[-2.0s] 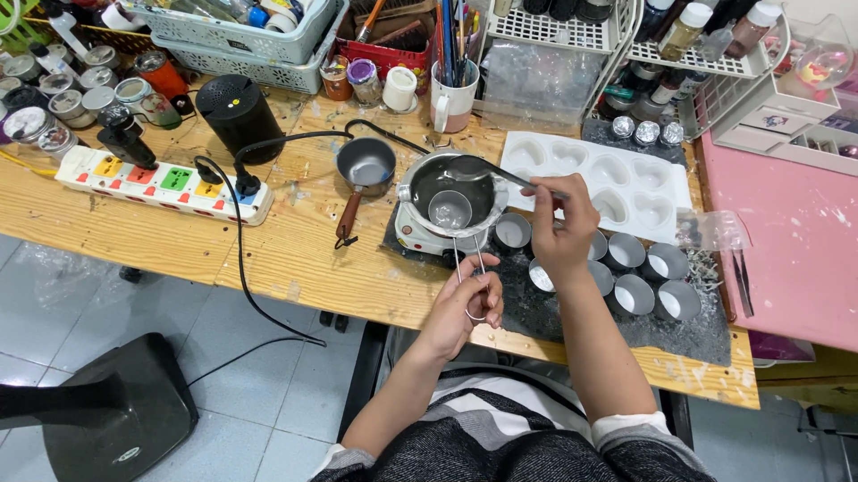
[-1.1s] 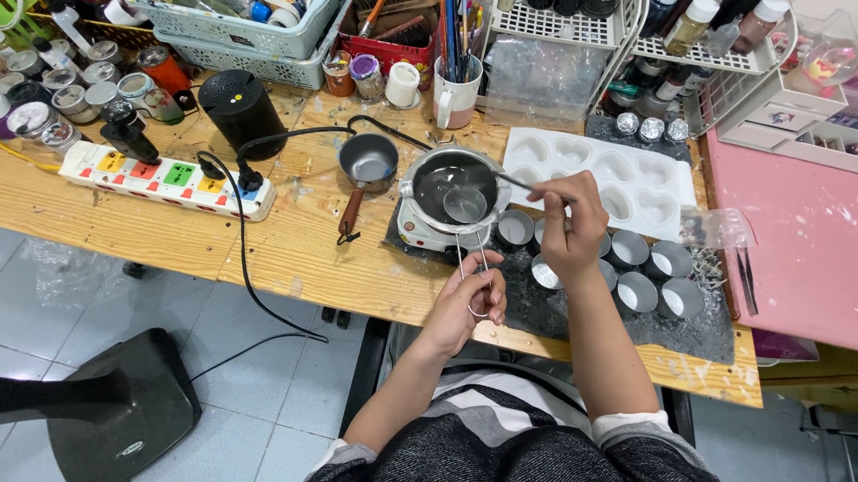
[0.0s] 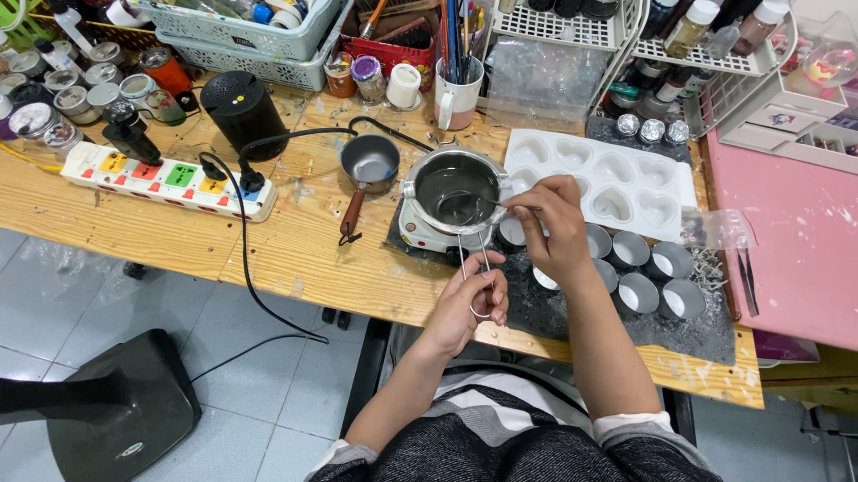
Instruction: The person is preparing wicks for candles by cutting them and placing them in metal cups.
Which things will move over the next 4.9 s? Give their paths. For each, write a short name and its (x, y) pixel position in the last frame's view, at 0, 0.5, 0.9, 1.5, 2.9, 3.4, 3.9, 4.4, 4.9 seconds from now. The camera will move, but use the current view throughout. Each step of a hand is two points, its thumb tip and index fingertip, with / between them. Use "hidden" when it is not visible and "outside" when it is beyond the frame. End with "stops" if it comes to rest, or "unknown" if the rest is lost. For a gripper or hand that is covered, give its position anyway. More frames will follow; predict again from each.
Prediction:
metal spoon: (488, 201) (490, 179) (480, 194) (476, 202) (495, 192) (482, 207) (490, 187) (492, 203) (488, 201)
small metal cup: (459, 209) (449, 181) (456, 190) (446, 191) (472, 196) (449, 204) (466, 195) (455, 215) (467, 206)
right hand: (515, 206)/(508, 205) (522, 200)/(518, 197) (506, 212)/(504, 209) (502, 217)/(496, 210) (520, 208)/(516, 207) (512, 209)/(505, 208) (518, 199)/(511, 196) (533, 197)/(522, 199) (520, 212)/(515, 211)

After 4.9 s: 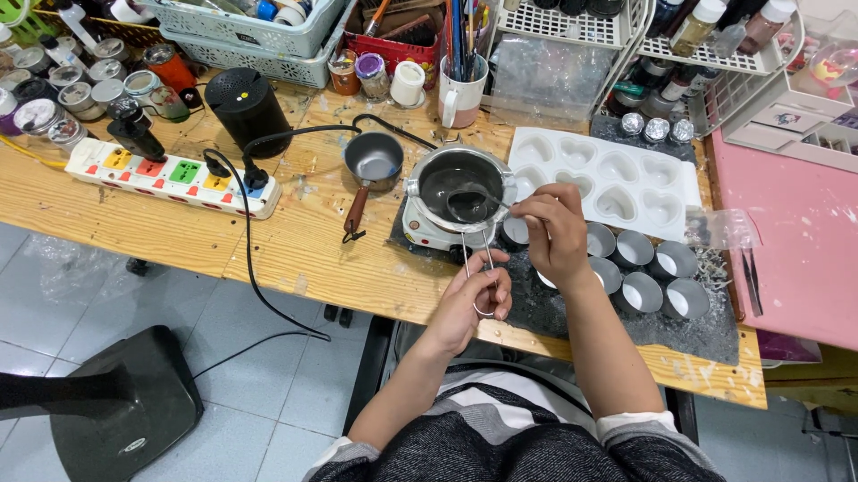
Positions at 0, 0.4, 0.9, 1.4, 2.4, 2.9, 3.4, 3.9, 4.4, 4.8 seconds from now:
small metal cup: (469, 204) (479, 203) (447, 199) (465, 184) (461, 187) (456, 197) (464, 204) (464, 204) (469, 190) (477, 196)
right hand: (523, 210)/(517, 209) (517, 213)/(515, 212) (505, 216)/(500, 213) (507, 212)/(503, 205) (514, 211)/(511, 208) (518, 207)/(517, 203) (534, 192)/(525, 193) (553, 197)/(541, 196) (510, 209)/(507, 201) (521, 208)/(517, 207)

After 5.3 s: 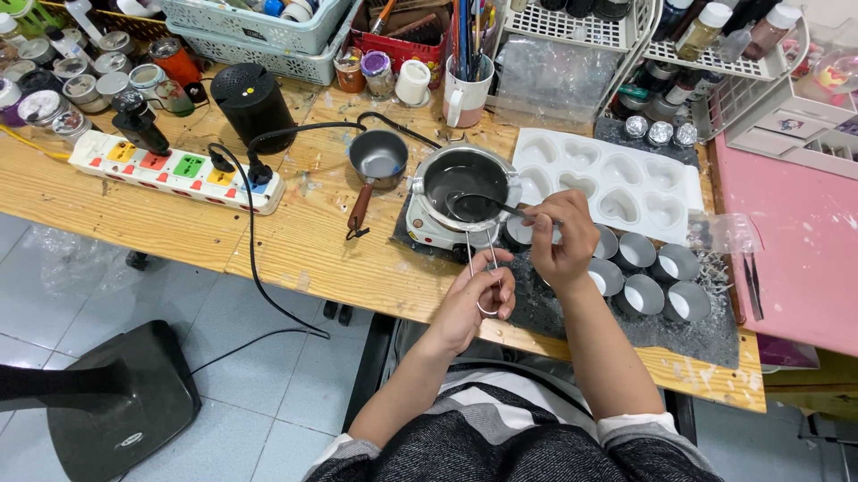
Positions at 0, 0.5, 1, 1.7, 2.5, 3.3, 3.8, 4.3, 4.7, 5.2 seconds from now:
metal spoon: (501, 206) (505, 199) (508, 188) (504, 194) (508, 194) (520, 175) (496, 201) (474, 224) (499, 188) (474, 195)
small metal cup: (469, 208) (466, 202) (465, 188) (469, 194) (456, 197) (470, 169) (452, 198) (453, 199) (456, 202) (462, 203)
left hand: (496, 270)/(509, 260) (496, 270)/(510, 260) (497, 271)/(509, 260) (496, 271)/(510, 260) (497, 270)/(510, 260) (484, 262)/(504, 264) stops
right hand: (540, 207)/(532, 209) (539, 192)/(531, 197) (565, 177)/(552, 181) (532, 193)/(524, 195) (553, 180)/(539, 184) (576, 175)/(560, 175) (532, 198)/(523, 199) (495, 251)/(494, 246) (531, 210)/(528, 208) (489, 191)/(491, 188)

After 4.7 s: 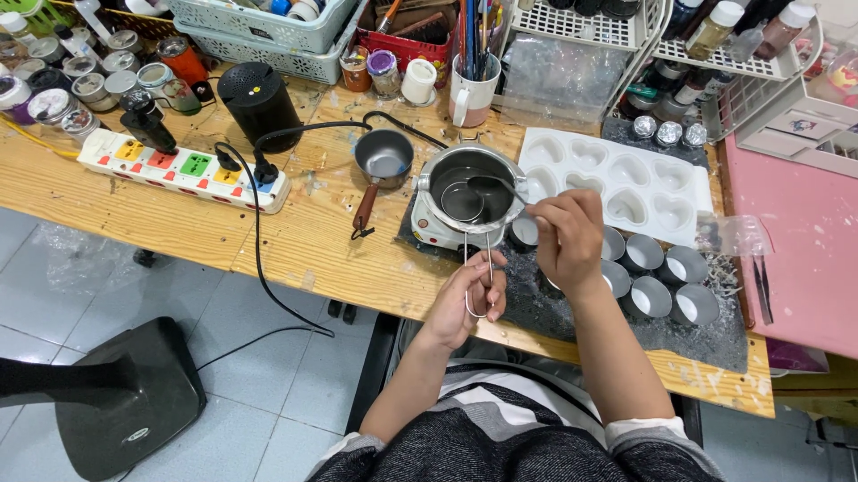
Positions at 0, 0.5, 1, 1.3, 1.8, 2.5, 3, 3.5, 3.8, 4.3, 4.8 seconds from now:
metal spoon: (504, 187) (479, 195) (479, 181) (509, 183) (511, 198) (498, 200) (471, 191) (489, 183) (510, 196) (521, 188) (525, 202)
small metal cup: (461, 202) (467, 203) (465, 200) (480, 198) (487, 204) (470, 203) (464, 205) (467, 202) (485, 204) (484, 195) (491, 213)
right hand: (536, 210)/(533, 208) (494, 190)/(496, 188) (505, 165)/(504, 169) (551, 181)/(543, 185) (548, 230)/(546, 229) (524, 219)/(522, 217) (482, 185)/(487, 181) (514, 170)/(512, 173) (543, 212)/(539, 213) (563, 234)/(560, 229) (562, 224)/(559, 219)

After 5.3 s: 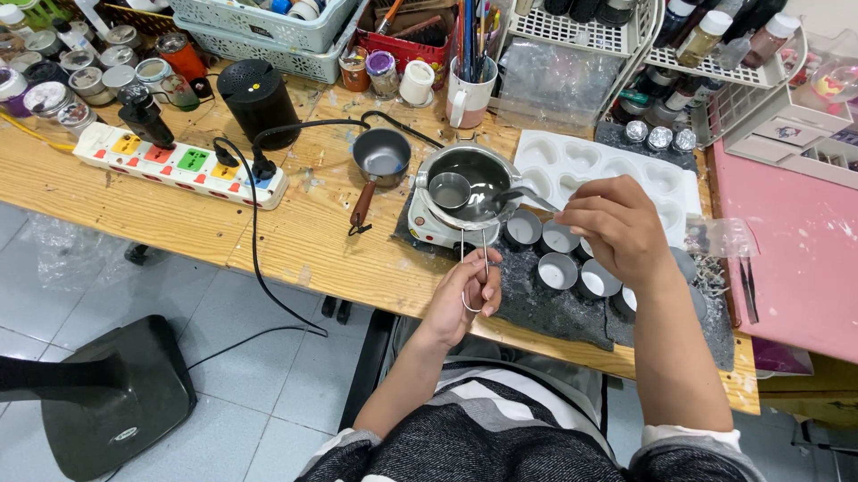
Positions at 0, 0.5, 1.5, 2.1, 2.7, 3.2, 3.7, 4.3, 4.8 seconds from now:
black tweezers: (748, 289) (748, 289) (748, 281) (751, 275) (500, 163) (481, 179) (512, 222) (520, 230) (524, 229)
small metal cup: (449, 190) (449, 190) (449, 190) (449, 190) (449, 190) (467, 195) (474, 202) (481, 205) (486, 204)
right hand: (561, 225)/(562, 216) (534, 188)/(538, 163) (738, 300)/(752, 307) (727, 267)/(740, 262) (487, 169)/(490, 152) (497, 203)/(486, 178) (533, 256)/(511, 238) (535, 259)/(519, 246) (528, 259)/(527, 244)

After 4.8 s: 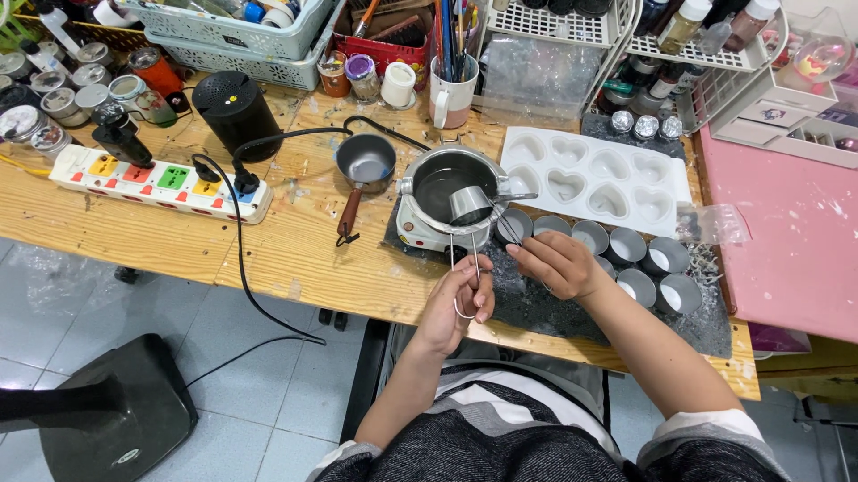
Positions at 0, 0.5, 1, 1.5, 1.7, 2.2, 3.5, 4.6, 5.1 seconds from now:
black tweezers: (508, 230) (518, 232) (528, 243) (529, 243) (524, 236) (537, 168) (567, 229) (543, 138) (526, 150)
small metal cup: (471, 205) (476, 206) (478, 207) (479, 207) (473, 205) (488, 168) (513, 261) stops
small metal cup: (515, 226) (515, 226) (515, 226) (515, 226) (515, 226) (515, 226) (515, 226) (482, 174) (447, 179)
right hand: (516, 258)/(514, 244) (527, 248)/(523, 241) (530, 249)/(527, 239) (534, 245)/(531, 237) (531, 240)/(528, 230) (541, 171)/(532, 151) (566, 223)/(563, 218) (544, 128)/(539, 123) (531, 144)/(529, 137)

